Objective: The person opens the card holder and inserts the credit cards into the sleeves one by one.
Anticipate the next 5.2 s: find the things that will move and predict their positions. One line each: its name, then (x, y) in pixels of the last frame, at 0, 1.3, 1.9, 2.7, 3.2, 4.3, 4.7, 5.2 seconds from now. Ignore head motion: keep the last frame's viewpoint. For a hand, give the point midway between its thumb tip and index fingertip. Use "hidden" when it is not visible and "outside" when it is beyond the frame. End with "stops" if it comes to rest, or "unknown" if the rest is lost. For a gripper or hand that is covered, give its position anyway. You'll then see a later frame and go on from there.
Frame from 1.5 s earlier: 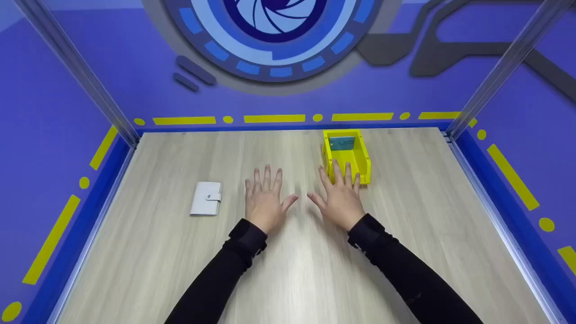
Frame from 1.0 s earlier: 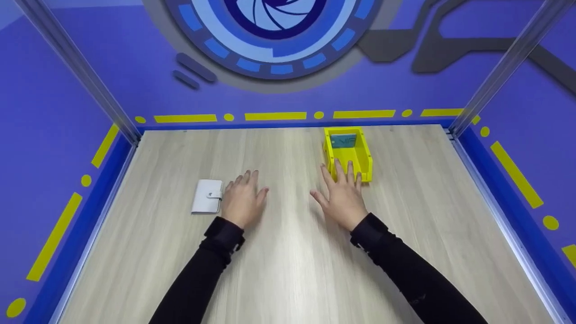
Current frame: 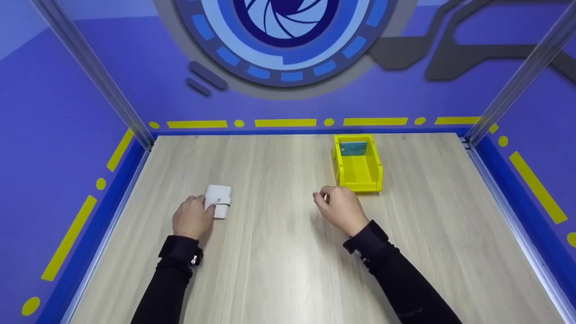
white card holder: (217, 202) (274, 184) (302, 192) (303, 193) (304, 191) (307, 196) stops
left hand: (212, 205) (269, 189) (301, 196) (302, 198) (298, 195) (299, 194) (302, 194) (314, 204)
right hand: (321, 202) (312, 200) (311, 200) (314, 200) (326, 190) (319, 196) stops

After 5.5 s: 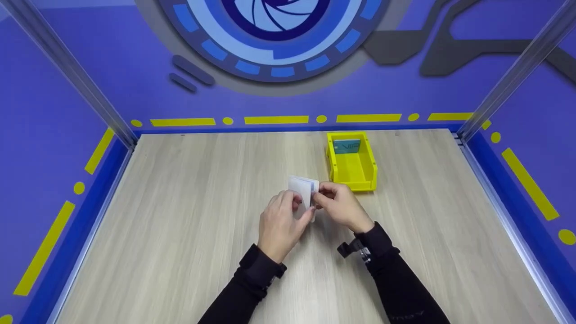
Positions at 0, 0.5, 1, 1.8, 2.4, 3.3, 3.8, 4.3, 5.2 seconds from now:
white card holder: (303, 195) (303, 195) (301, 198) (299, 195) (298, 211) stops
left hand: (310, 209) (306, 208) (293, 203) (278, 197) (277, 210) (277, 214) stops
right hand: (316, 199) (312, 201) (314, 197) (322, 194) (322, 208) (324, 210) (320, 197) stops

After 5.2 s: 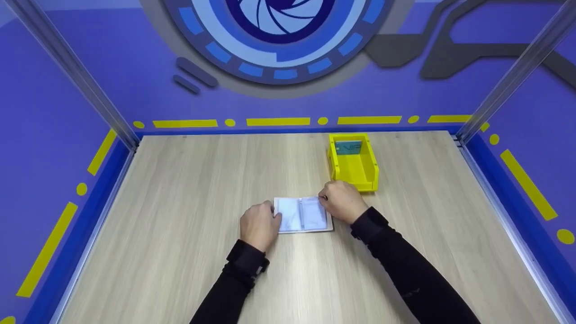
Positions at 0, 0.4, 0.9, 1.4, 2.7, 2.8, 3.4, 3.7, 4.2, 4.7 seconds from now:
right hand: (323, 202) (323, 202) (320, 202) (306, 201) (294, 208) (297, 207) (316, 211) (325, 202) (353, 166) (360, 149)

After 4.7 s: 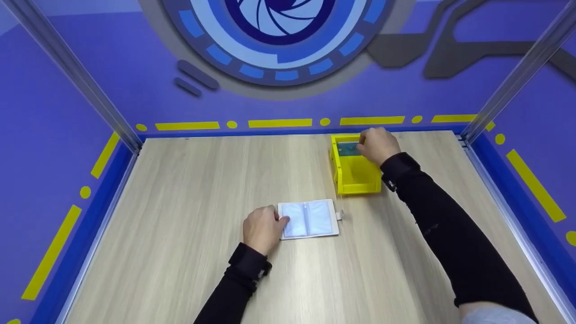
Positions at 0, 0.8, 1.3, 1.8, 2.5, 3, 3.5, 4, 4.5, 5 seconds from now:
teal credit card: (349, 149) (350, 149) (350, 148) (351, 142) (353, 134) (330, 173) (315, 202) (316, 210) stops
right hand: (362, 150) (366, 143) (364, 142) (366, 140) (369, 142) (346, 181) (332, 210) (333, 217) (335, 221) (333, 223)

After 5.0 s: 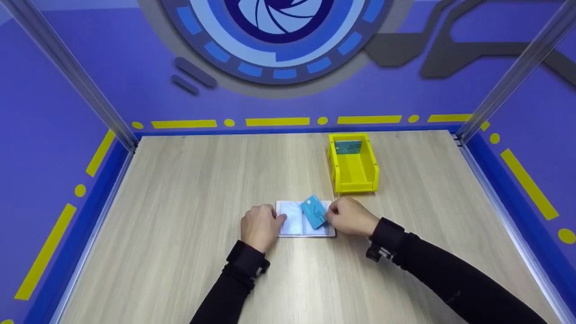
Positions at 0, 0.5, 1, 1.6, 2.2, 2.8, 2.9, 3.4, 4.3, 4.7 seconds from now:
teal credit card: (313, 212) (311, 213) (309, 215) (306, 215) (303, 215) (303, 214) (302, 214) (297, 214) stops
right hand: (331, 222) (330, 224) (326, 229) (320, 233) (318, 232) (318, 229) (317, 229) (312, 228) (309, 226) (313, 219)

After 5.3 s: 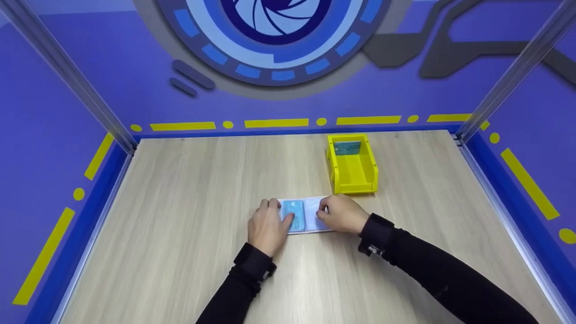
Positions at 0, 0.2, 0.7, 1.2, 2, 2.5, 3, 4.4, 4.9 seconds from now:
right hand: (323, 218) (323, 219) (330, 220) (332, 219) (324, 206) (325, 206) (322, 204) (300, 200) (344, 159)

